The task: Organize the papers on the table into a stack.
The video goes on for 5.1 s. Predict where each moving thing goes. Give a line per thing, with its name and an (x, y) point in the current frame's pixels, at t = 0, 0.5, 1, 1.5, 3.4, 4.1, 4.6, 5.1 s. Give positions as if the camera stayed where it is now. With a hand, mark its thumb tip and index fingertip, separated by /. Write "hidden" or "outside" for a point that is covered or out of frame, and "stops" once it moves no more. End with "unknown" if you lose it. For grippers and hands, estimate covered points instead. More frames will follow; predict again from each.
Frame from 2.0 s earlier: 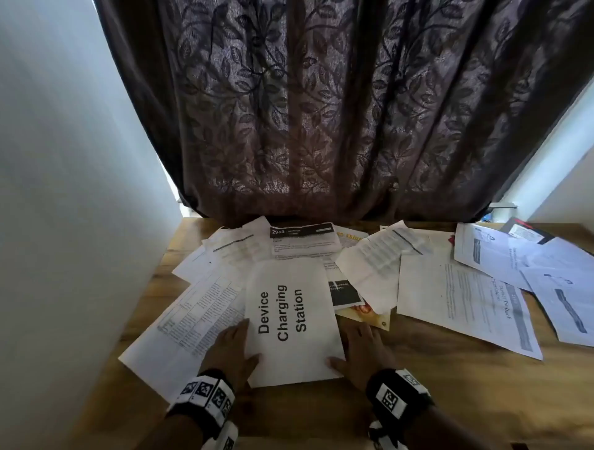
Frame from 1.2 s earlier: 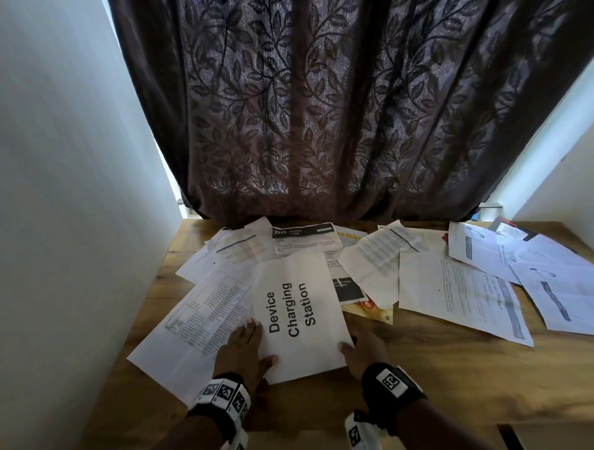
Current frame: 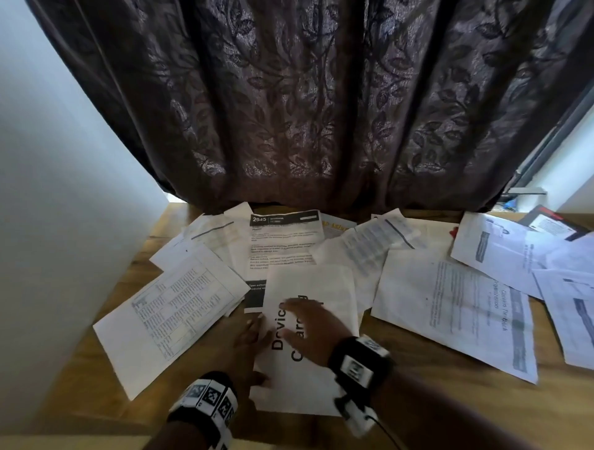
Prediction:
sheet with printed grid table: (169, 315) (169, 315) (169, 315) (169, 315) (306, 340) (308, 337) (314, 340) (314, 344)
left hand: (276, 380)/(270, 326) (269, 373)/(270, 319) (275, 377)/(274, 320) (273, 382)/(272, 323) (234, 293)/(247, 321) (270, 340)/(262, 312) (270, 368)/(269, 318) (264, 358)/(269, 329)
right hand: (282, 330)/(282, 304) (316, 307)/(328, 257) (285, 412)/(285, 327) (324, 383)/(350, 307) (364, 288)/(359, 287) (352, 318)/(358, 297) (362, 312)/(365, 296) (280, 345)/(286, 293)

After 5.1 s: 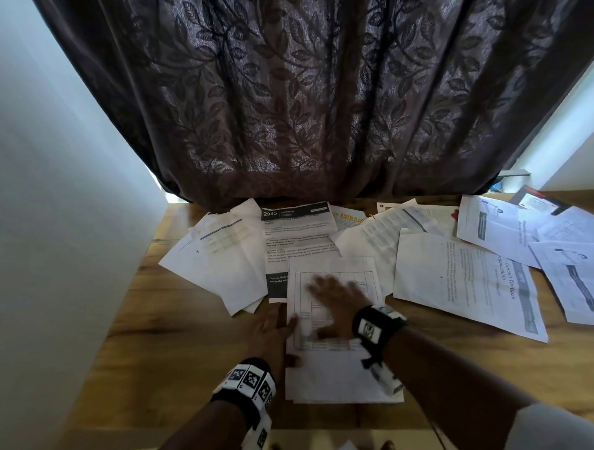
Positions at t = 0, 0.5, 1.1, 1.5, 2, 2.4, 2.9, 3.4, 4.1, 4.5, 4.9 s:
"Curtain Tie-back Organization" sheet: (467, 280) (467, 280) (467, 280) (467, 280) (472, 278) (479, 276) (445, 262) (358, 315) (336, 329) (338, 328) (341, 329)
left hand: (294, 349)/(294, 321) (303, 355)/(292, 309) (301, 343)/(293, 309) (332, 293)/(328, 282) (409, 263)/(383, 251) (410, 253)/(399, 253) (385, 270)/(379, 271) (298, 295)/(301, 294) (302, 346)/(292, 313) (303, 358)/(288, 306) (302, 363)/(295, 316)
right hand: (311, 334)/(309, 284) (319, 378)/(307, 312) (395, 334)/(392, 300) (478, 329)/(483, 303) (483, 333)/(486, 307) (488, 324)/(489, 310) (464, 284)/(452, 288) (387, 318)/(378, 310) (375, 309)/(376, 299) (378, 306)/(383, 291) (283, 318)/(283, 290)

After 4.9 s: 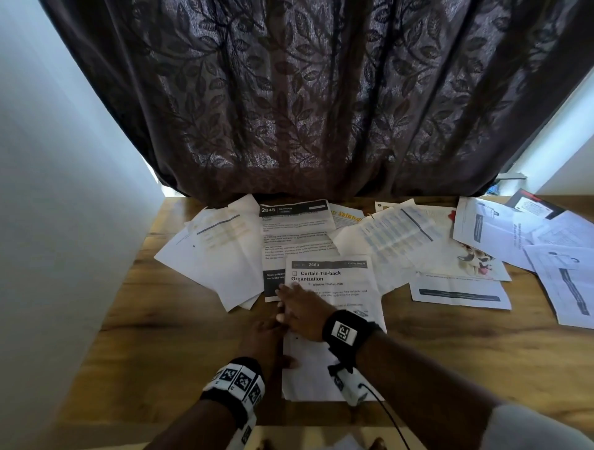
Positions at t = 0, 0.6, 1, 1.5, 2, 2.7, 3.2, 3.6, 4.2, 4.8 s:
"2945" sheet with black bands: (297, 239) (297, 239) (297, 239) (297, 239) (299, 239) (235, 232) (323, 265) (324, 316) (333, 321) (334, 327)
left hand: (298, 361)/(291, 314) (296, 359)/(291, 307) (299, 359)/(289, 306) (308, 367)/(293, 311) (278, 258)/(260, 253) (195, 243)/(199, 253) (275, 272)/(281, 275) (286, 319)/(283, 321) (296, 330)/(290, 316) (305, 355)/(298, 296)
right hand: (280, 316)/(280, 287) (296, 351)/(303, 284) (353, 379)/(355, 296) (361, 379)/(364, 295) (364, 379)/(363, 297) (361, 378)/(363, 296) (363, 381)/(364, 301) (363, 356)/(362, 298) (370, 329)/(373, 310) (323, 314)/(325, 283)

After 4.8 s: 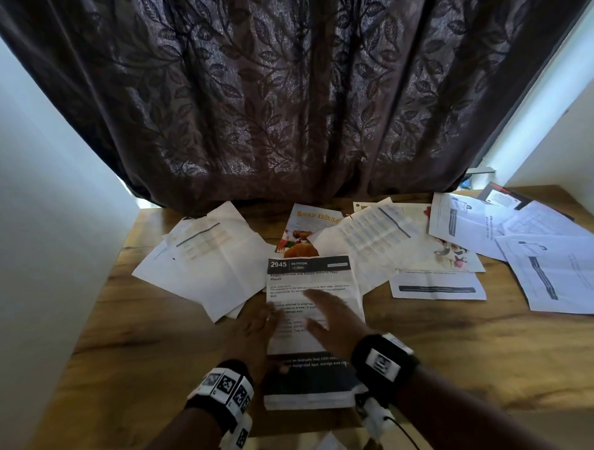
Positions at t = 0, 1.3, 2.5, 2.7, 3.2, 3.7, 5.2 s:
creased sheet with yellowish table: (213, 264) (213, 264) (218, 257) (214, 255) (251, 254) (305, 334) (317, 332)
left hand: (288, 361)/(279, 302) (287, 372)/(280, 313) (222, 283)/(198, 284) (209, 283)/(199, 280) (216, 267)/(214, 266) (274, 338)/(263, 317) (281, 368)/(277, 310)
right hand: (304, 318)/(305, 287) (350, 386)/(353, 304) (347, 385)/(351, 305) (347, 385)/(352, 304) (349, 388)/(351, 306) (352, 384)/(355, 306) (334, 318)/(332, 286)

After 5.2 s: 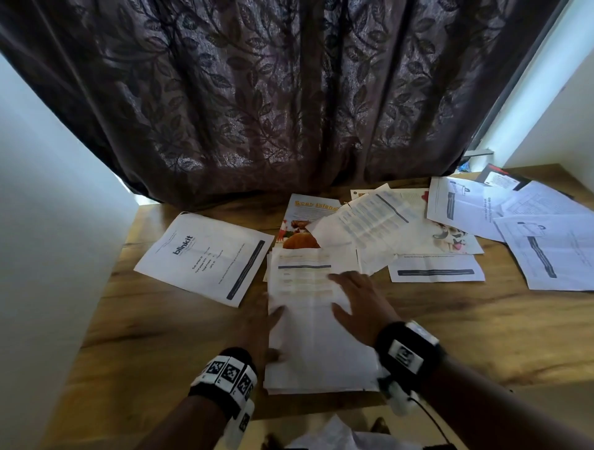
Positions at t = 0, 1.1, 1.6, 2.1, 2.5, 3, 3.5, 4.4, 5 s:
"blinkit" sheet: (206, 257) (206, 257) (206, 257) (206, 257) (206, 257) (206, 257) (208, 232) (321, 308) (319, 315)
left hand: (283, 354)/(278, 298) (280, 354)/(280, 302) (290, 353)/(275, 299) (284, 348)/(280, 306) (282, 354)/(275, 309) (237, 296)/(220, 264) (214, 266)/(220, 240) (300, 324)/(289, 286) (292, 314)/(266, 302)
right hand: (333, 304)/(330, 273) (354, 347)/(355, 284) (369, 363)/(361, 297) (310, 333)/(301, 289) (326, 319)/(333, 263) (325, 321)/(333, 264) (322, 317)/(332, 259) (355, 311)/(354, 288) (356, 323)/(358, 307)

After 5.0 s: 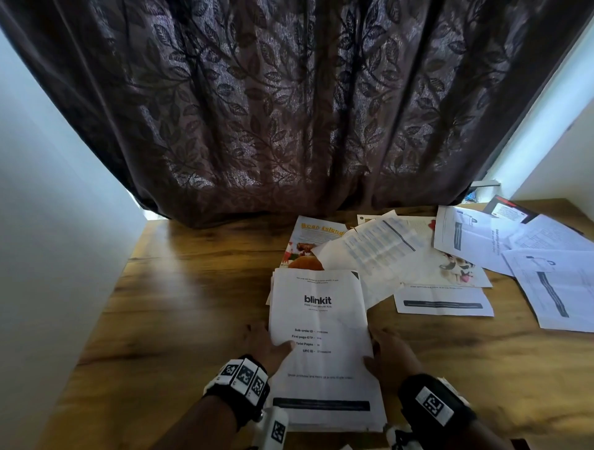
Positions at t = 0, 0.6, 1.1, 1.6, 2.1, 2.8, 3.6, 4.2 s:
"blinkit" sheet: (322, 343) (309, 324) (254, 308) (238, 341) stops
left hand: (294, 341)/(268, 326) (279, 333)/(276, 318) (220, 331)/(218, 313) (205, 359)/(185, 336) (201, 385)/(201, 330) (202, 382)/(198, 327) (352, 252)/(338, 235) (359, 237)/(349, 232)
right hand: (360, 355)/(362, 337) (338, 331)/(339, 324) (284, 321)/(285, 290) (266, 330)/(282, 303) (195, 334)/(195, 306) (266, 362)/(279, 299) (409, 330)/(405, 285) (411, 329)/(406, 283)

